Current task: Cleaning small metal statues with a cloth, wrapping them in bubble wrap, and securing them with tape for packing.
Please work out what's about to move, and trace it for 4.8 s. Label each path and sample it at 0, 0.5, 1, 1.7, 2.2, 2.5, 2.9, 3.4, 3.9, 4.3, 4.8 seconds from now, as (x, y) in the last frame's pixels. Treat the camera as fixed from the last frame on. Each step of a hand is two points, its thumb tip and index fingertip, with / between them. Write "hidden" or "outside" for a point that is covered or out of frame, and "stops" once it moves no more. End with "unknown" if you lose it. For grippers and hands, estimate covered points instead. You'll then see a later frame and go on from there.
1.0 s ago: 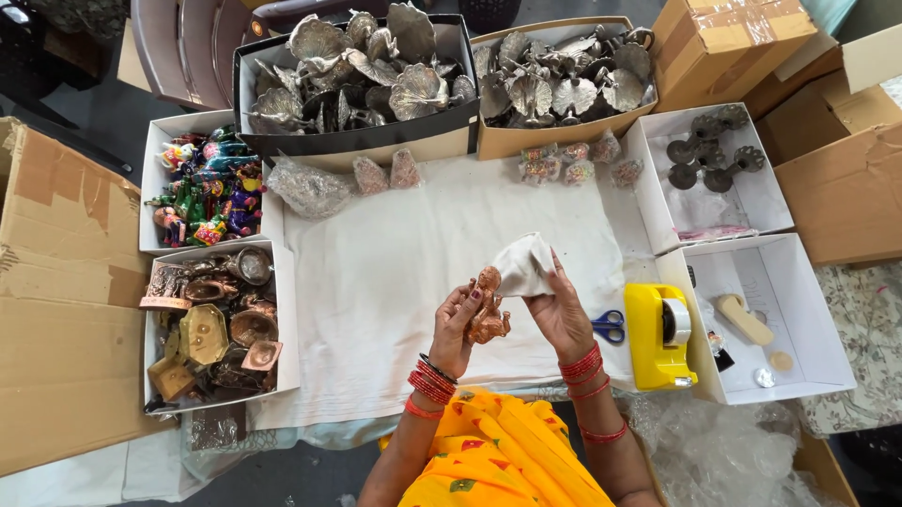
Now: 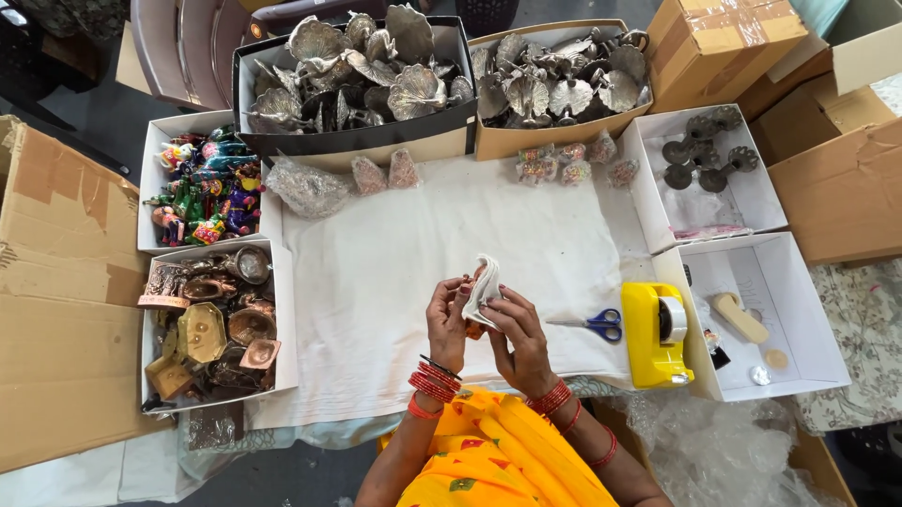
small white cleaning cloth: (485, 289) (508, 283) (490, 280) (491, 301) (494, 320) (496, 320) (496, 325) (527, 296) (497, 295) (515, 310) (502, 288)
left hand: (463, 286)/(471, 281) (468, 287)/(476, 283) (456, 287)/(473, 280) (470, 294)/(491, 285) (468, 292)/(487, 283) (467, 288)/(487, 281) (461, 285)/(480, 278) (463, 290)/(476, 288) stops
right hand: (492, 322)/(485, 307) (521, 290)/(509, 288) (503, 302)/(496, 287) (503, 314)/(494, 297) (496, 326)/(498, 316) (498, 315)/(498, 307) (493, 337)/(491, 322) (543, 304)/(550, 299) (506, 310)/(510, 305) (525, 311)/(507, 300) (517, 300)/(530, 266)

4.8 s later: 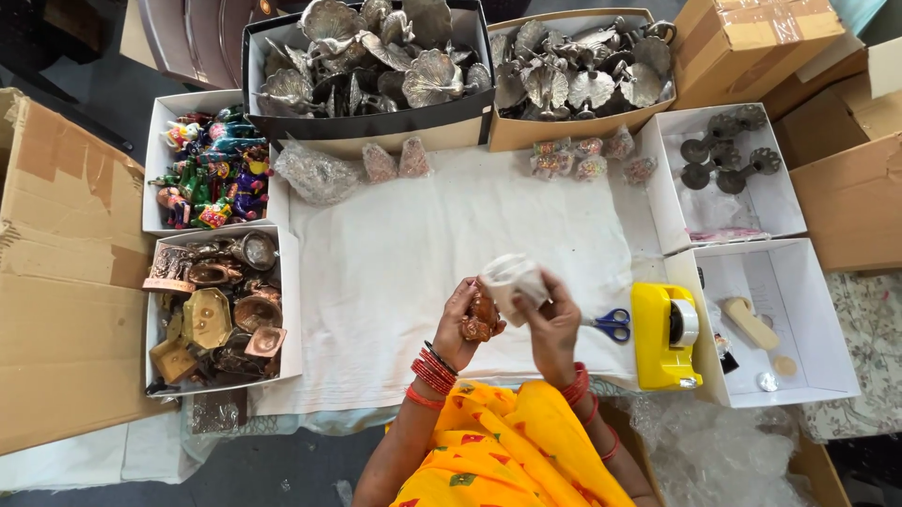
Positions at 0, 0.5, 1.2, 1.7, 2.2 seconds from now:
small white cleaning cloth: (513, 283) (495, 300) (510, 301) (493, 308) (506, 303)
right hand: (528, 297)/(543, 262) (488, 321)/(514, 301) (511, 310)/(508, 291) (501, 317)/(510, 310) (512, 319)/(518, 302)

